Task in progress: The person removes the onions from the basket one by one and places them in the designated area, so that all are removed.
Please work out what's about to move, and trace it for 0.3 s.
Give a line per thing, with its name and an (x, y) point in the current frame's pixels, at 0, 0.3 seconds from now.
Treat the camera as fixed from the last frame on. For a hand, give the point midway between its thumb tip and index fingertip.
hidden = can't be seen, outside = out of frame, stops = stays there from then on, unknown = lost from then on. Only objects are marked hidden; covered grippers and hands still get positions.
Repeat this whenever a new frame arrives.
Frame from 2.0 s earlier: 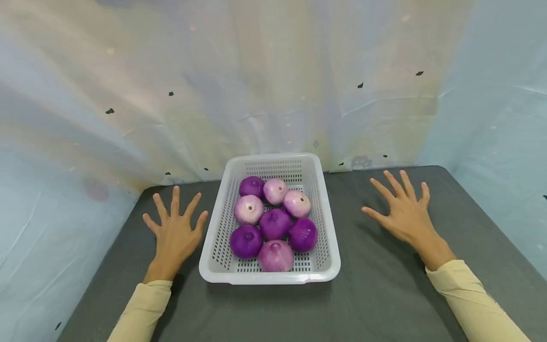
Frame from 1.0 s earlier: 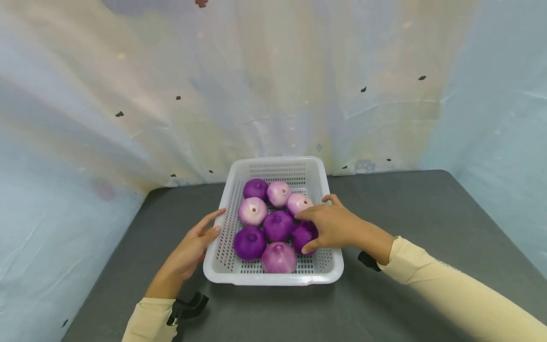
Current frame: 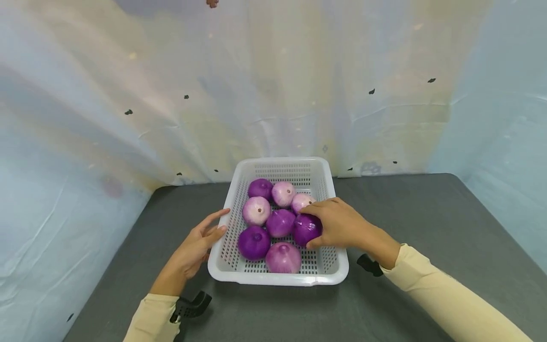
dark purple onion: (308, 230) (306, 218)
right hand: (300, 230) (300, 218)

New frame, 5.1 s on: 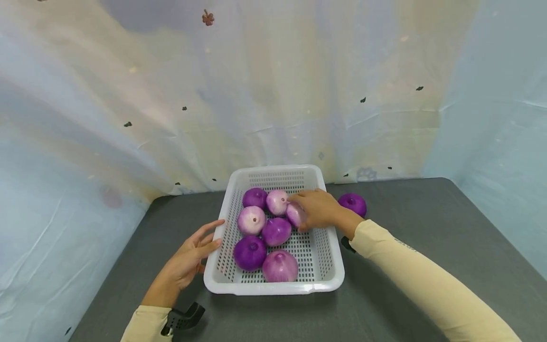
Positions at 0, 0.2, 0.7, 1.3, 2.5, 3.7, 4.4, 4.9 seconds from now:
purple onion with pale base: (298, 214) (298, 215) (298, 214) (296, 208) (307, 196) (374, 195) (383, 199) (385, 204)
right hand: (289, 215) (291, 216) (291, 213) (291, 209) (303, 196) (373, 195) (382, 200) (385, 205)

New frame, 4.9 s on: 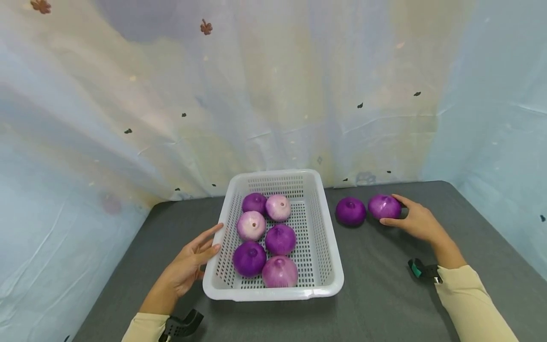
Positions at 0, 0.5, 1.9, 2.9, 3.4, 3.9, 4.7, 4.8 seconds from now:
right hand: (385, 209) (382, 211) (367, 202) (285, 220) (274, 235) (277, 240) stops

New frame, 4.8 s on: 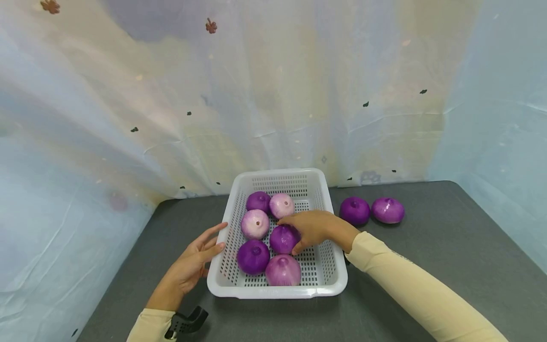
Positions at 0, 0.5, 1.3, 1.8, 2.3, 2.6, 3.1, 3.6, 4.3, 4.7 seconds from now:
medium purple onion: (285, 239) (282, 231) (291, 214) (326, 205) (355, 202) (377, 200) (400, 194) (412, 196) (419, 202) (420, 207)
right hand: (282, 240) (278, 231) (288, 215) (324, 206) (355, 202) (376, 201) (401, 194) (413, 196) (420, 203) (420, 208)

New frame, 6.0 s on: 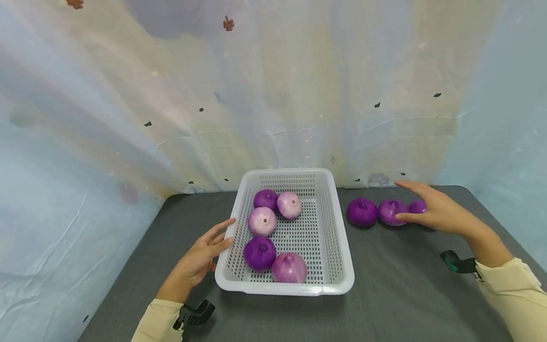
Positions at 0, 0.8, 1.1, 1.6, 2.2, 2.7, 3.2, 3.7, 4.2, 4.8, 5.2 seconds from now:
large pinkish onion: (289, 269) (289, 269) (289, 269) (289, 269) (291, 269) (296, 270) (295, 265) (302, 240) (316, 232) (342, 219) (358, 216)
right hand: (393, 201) (318, 233) (298, 244) (285, 259) (289, 269) (294, 273) (288, 268) (297, 241) (311, 234) (339, 221) (355, 218)

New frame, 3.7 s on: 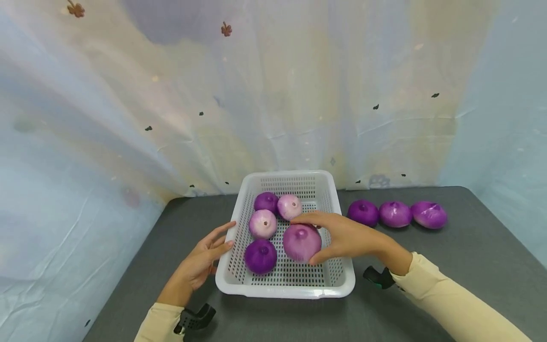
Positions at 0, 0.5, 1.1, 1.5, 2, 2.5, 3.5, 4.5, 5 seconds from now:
large pinkish onion: (302, 242) (316, 235) (342, 221) (358, 218) (376, 214) (392, 208) (450, 194) (460, 209) (459, 213)
right hand: (297, 244) (311, 236) (339, 223) (355, 220) (373, 215) (390, 210) (447, 192) (462, 207) (460, 211)

